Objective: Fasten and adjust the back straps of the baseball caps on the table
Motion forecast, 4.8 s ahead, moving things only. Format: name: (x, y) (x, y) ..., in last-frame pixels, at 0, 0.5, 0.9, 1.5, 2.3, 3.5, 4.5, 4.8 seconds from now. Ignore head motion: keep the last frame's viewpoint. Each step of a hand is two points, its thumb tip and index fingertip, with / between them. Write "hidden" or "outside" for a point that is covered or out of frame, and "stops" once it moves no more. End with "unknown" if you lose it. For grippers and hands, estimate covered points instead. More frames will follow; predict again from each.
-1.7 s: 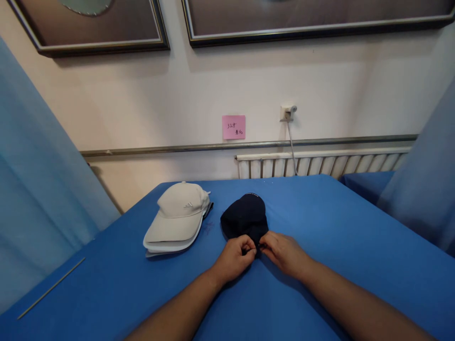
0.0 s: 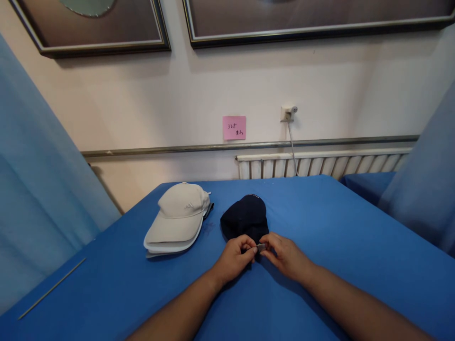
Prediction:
left hand: (259, 249)/(257, 252) (259, 251)/(258, 249) (256, 250)/(256, 254) (253, 251)/(255, 254) (251, 252)/(254, 253) (237, 236)/(244, 234) (260, 241)/(253, 247) (262, 247)/(255, 250)
right hand: (264, 252)/(261, 249) (265, 250)/(262, 249) (265, 251)/(261, 249) (265, 252)/(262, 248) (265, 252)/(261, 248) (269, 242)/(266, 236) (272, 231)/(272, 235) (265, 245)/(264, 242)

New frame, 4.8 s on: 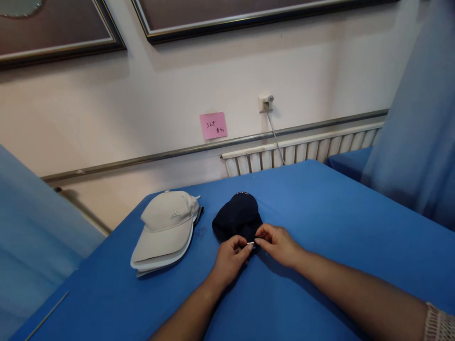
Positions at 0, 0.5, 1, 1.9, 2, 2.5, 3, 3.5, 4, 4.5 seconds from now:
left hand: (255, 245)/(249, 249) (253, 247)/(250, 249) (247, 247)/(247, 248) (246, 247)/(247, 249) (247, 247)/(247, 249) (253, 249)/(248, 244) (252, 242)/(241, 241) (248, 240)/(238, 240) (249, 249)/(247, 244) (247, 248)/(245, 248)
right hand: (257, 242)/(256, 240) (257, 248)/(253, 247) (257, 248)/(253, 246) (257, 247)/(253, 246) (258, 248)/(253, 246) (258, 249)/(252, 247) (260, 241)/(254, 232) (264, 225)/(261, 223) (256, 247)/(252, 247) (256, 249)/(252, 248)

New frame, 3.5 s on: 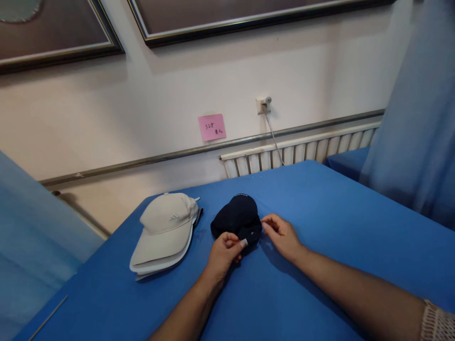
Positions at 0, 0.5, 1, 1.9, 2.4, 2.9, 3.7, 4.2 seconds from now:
left hand: (247, 241)/(237, 242) (249, 250)/(246, 245) (247, 249)/(245, 249) (246, 240)/(237, 240) (246, 239)/(238, 240) (250, 242)/(243, 243) (252, 244)/(246, 246) (251, 244)/(245, 249)
right hand: (263, 225)/(260, 224) (255, 248)/(251, 248) (255, 250)/(251, 249) (264, 231)/(261, 225) (258, 236)/(257, 229) (257, 240)/(257, 232) (258, 235)/(263, 233) (253, 247)/(253, 242)

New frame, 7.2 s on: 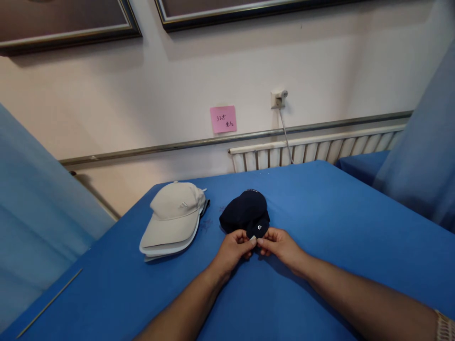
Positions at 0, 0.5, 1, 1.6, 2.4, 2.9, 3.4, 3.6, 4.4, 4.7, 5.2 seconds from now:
left hand: (260, 239)/(252, 243) (254, 235)/(248, 242) (247, 234)/(241, 231) (246, 237)/(250, 226) (251, 237)/(255, 234) (247, 233)/(250, 234) (248, 234)/(250, 235) (250, 236)/(251, 236) (255, 243)/(257, 249) (253, 239)/(252, 251) (257, 248)/(257, 251)
right hand: (256, 240)/(258, 242) (265, 226)/(266, 230) (267, 226)/(266, 226) (265, 235)/(261, 227) (262, 238)/(256, 230) (260, 239)/(256, 235) (259, 244)/(256, 237) (259, 239)/(257, 238) (258, 238)/(259, 244) (255, 244)/(259, 246) (258, 241)/(260, 248)

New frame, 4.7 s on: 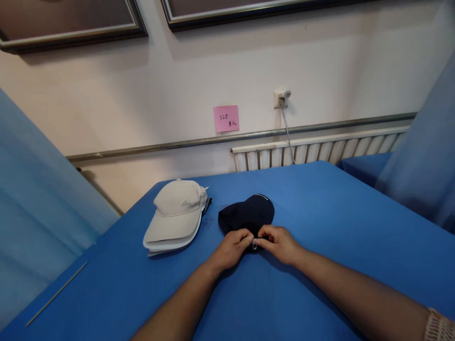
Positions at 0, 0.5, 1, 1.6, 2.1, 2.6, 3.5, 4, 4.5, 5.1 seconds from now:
left hand: (254, 237)/(253, 248) (258, 245)/(257, 248) (256, 242)/(257, 245) (256, 241)/(258, 243) (251, 236)/(254, 228) (251, 236)/(254, 231) (249, 234)/(248, 243) (245, 240)/(243, 247) (246, 243)/(242, 249) (253, 245)/(252, 239)
right hand: (256, 241)/(260, 244) (258, 239)/(261, 245) (256, 245)/(260, 244) (258, 238)/(262, 242) (258, 236)/(262, 236) (259, 240)/(262, 238) (264, 238)/(259, 236) (263, 243)/(255, 245) (262, 249)/(251, 250) (264, 238)/(257, 239)

